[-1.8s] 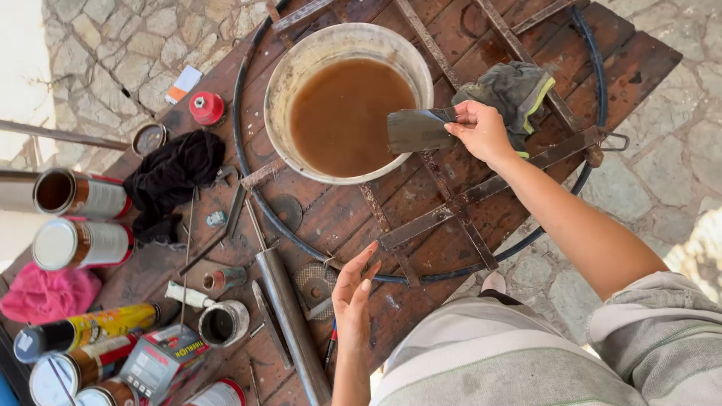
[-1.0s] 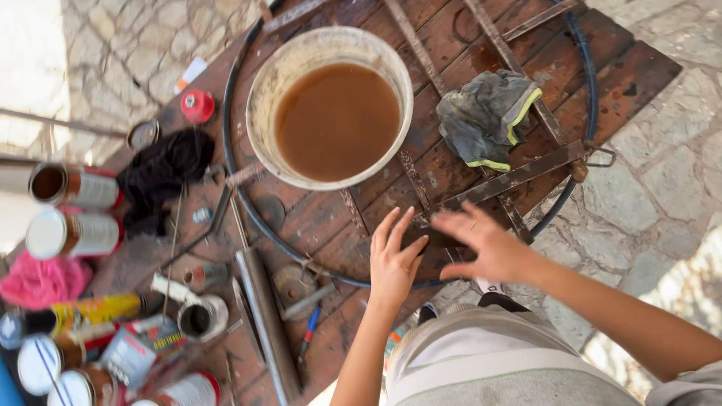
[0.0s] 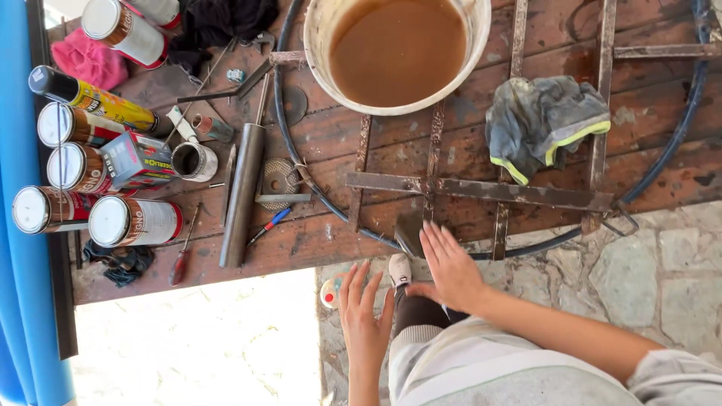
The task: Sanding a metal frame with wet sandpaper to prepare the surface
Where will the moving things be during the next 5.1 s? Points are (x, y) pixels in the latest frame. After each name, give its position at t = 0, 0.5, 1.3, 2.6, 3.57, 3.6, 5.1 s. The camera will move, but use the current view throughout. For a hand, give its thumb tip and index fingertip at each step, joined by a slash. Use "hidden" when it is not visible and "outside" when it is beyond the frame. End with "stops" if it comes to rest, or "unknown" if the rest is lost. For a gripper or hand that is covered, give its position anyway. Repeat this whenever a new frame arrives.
dark sandpaper piece: (413, 235) (413, 226) (414, 212) (415, 213) (413, 227) (410, 234) (413, 233)
grey cloth with yellow-green trim: (544, 126) (544, 126) (544, 126) (544, 126) (538, 128) (536, 129) (299, 235)
left hand: (391, 290)/(384, 274) (386, 268)/(381, 248) (381, 244)/(378, 222) (398, 281)/(390, 256) (529, 130)/(476, 102) (527, 133)/(475, 104) (327, 207)/(313, 211)
right hand: (406, 293)/(422, 232) (395, 283)/(420, 225) (391, 259)/(424, 207) (398, 266)/(421, 207) (422, 272)/(424, 236) (422, 270)/(424, 235) (422, 294)/(421, 228)

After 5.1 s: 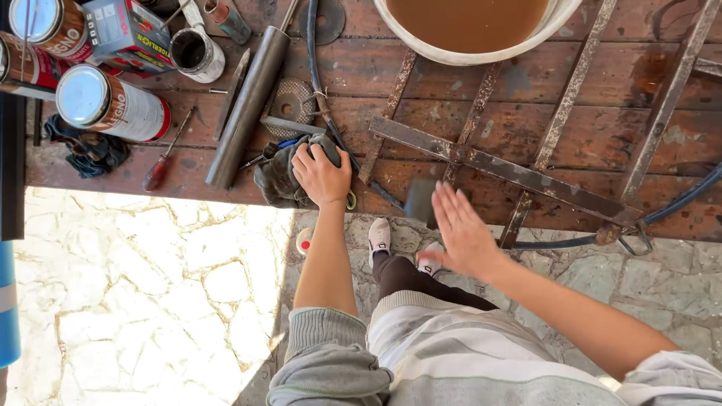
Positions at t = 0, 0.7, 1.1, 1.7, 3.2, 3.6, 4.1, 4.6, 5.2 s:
dark sandpaper piece: (423, 200) (425, 198) (429, 182) (427, 194) (436, 186) (429, 192) (440, 187) (429, 184) (431, 194)
right hand: (415, 264)/(432, 196) (414, 260)/(435, 197) (428, 246)/(426, 182) (428, 262)/(428, 196) (436, 249)/(438, 183) (428, 260)/(430, 193) (447, 245)/(442, 185) (439, 241)/(429, 182) (438, 253)/(431, 195)

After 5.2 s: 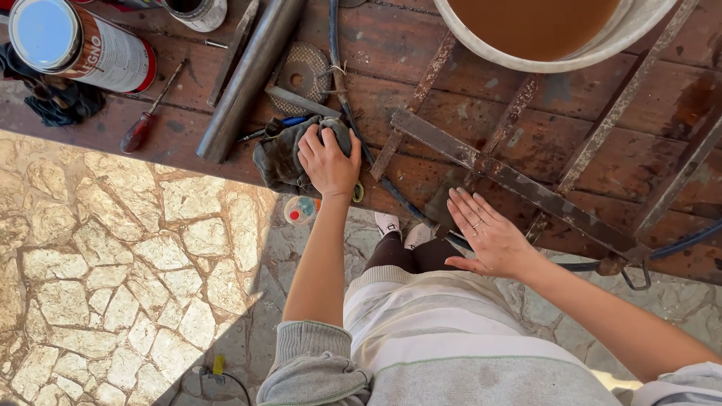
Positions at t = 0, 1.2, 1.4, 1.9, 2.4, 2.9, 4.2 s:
dark sandpaper piece: (444, 201) (457, 225) (548, 194) (569, 195) (629, 205) (582, 206) (524, 199)
grey cloth with yellow-green trim: (296, 155) (365, 332) (416, 258) (421, 216) (443, 222) (433, 214) (382, 301)
left hand: (346, 132)/(329, 133) (299, 353)/(312, 317) (422, 255)/(373, 234) (462, 203)/(453, 181) (449, 231)/(448, 206) (455, 211)/(462, 195) (392, 290)/(379, 269)
right hand: (442, 264)/(445, 203) (475, 235)/(460, 208) (558, 206)/(547, 174) (583, 206)/(572, 181) (649, 222)/(634, 188) (600, 216)/(588, 179) (548, 212)/(539, 187)

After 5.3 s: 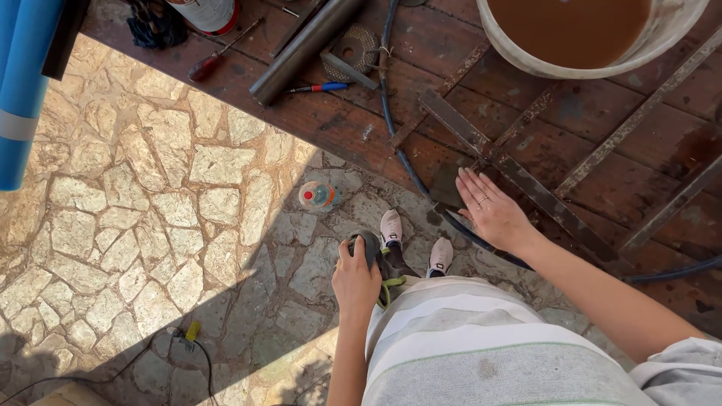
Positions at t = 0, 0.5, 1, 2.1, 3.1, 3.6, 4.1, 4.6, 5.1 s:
dark sandpaper piece: (449, 186) (443, 199) (451, 183) (447, 185) (437, 204) (427, 215) (432, 205) (451, 187) (430, 210)
left hand: (371, 262)/(359, 239) (370, 260)/(359, 237) (375, 253)/(364, 229) (379, 253)/(370, 230) (384, 254)/(376, 231) stops
right hand: (456, 210)/(455, 181) (451, 220)/(448, 191) (459, 207)/(458, 178) (452, 211)/(452, 181) (446, 225)/(440, 199) (437, 239)/(431, 210) (440, 230)/(436, 201) (445, 214)/(440, 186) (435, 233)/(427, 210)

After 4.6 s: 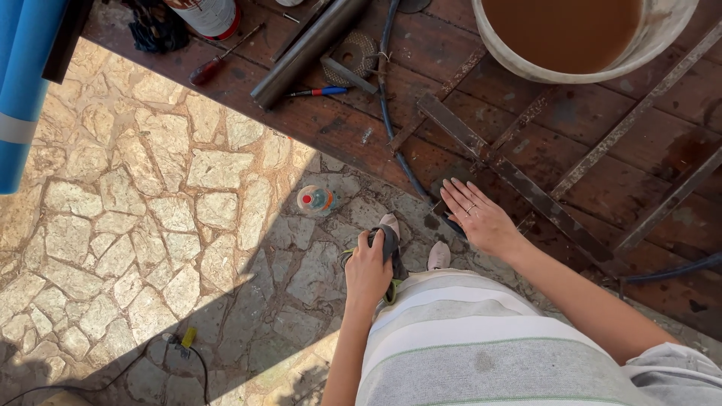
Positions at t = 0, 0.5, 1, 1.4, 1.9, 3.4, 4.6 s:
dark sandpaper piece: (450, 189) (429, 212) (440, 200) (450, 187) (452, 188) (454, 185) (433, 208)
right hand: (444, 216)/(439, 189) (434, 235)/(426, 212) (443, 225)/(437, 203) (453, 206)/(451, 183) (454, 207)/(451, 184) (457, 203)/(457, 178) (435, 234)/(429, 210)

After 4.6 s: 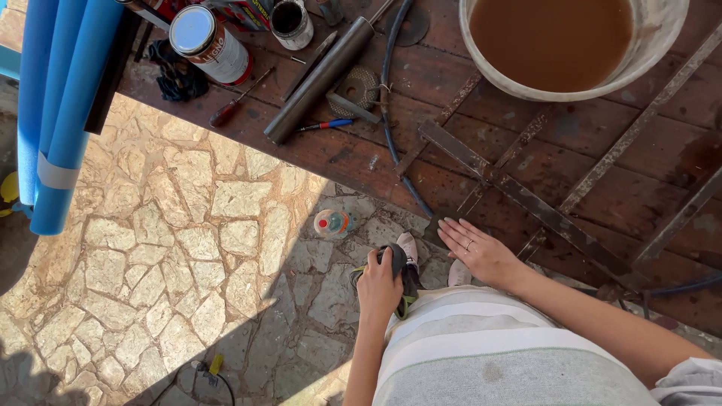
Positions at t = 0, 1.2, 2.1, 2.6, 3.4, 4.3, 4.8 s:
dark sandpaper piece: (441, 229) (464, 206) (444, 230) (448, 228) (447, 227) (469, 207) (448, 230)
right hand: (445, 254)/(437, 231) (473, 225)/(466, 202) (451, 254)/(441, 232) (453, 251)/(444, 229) (454, 248)/(446, 224) (473, 230)/(467, 206) (454, 251)/(445, 229)

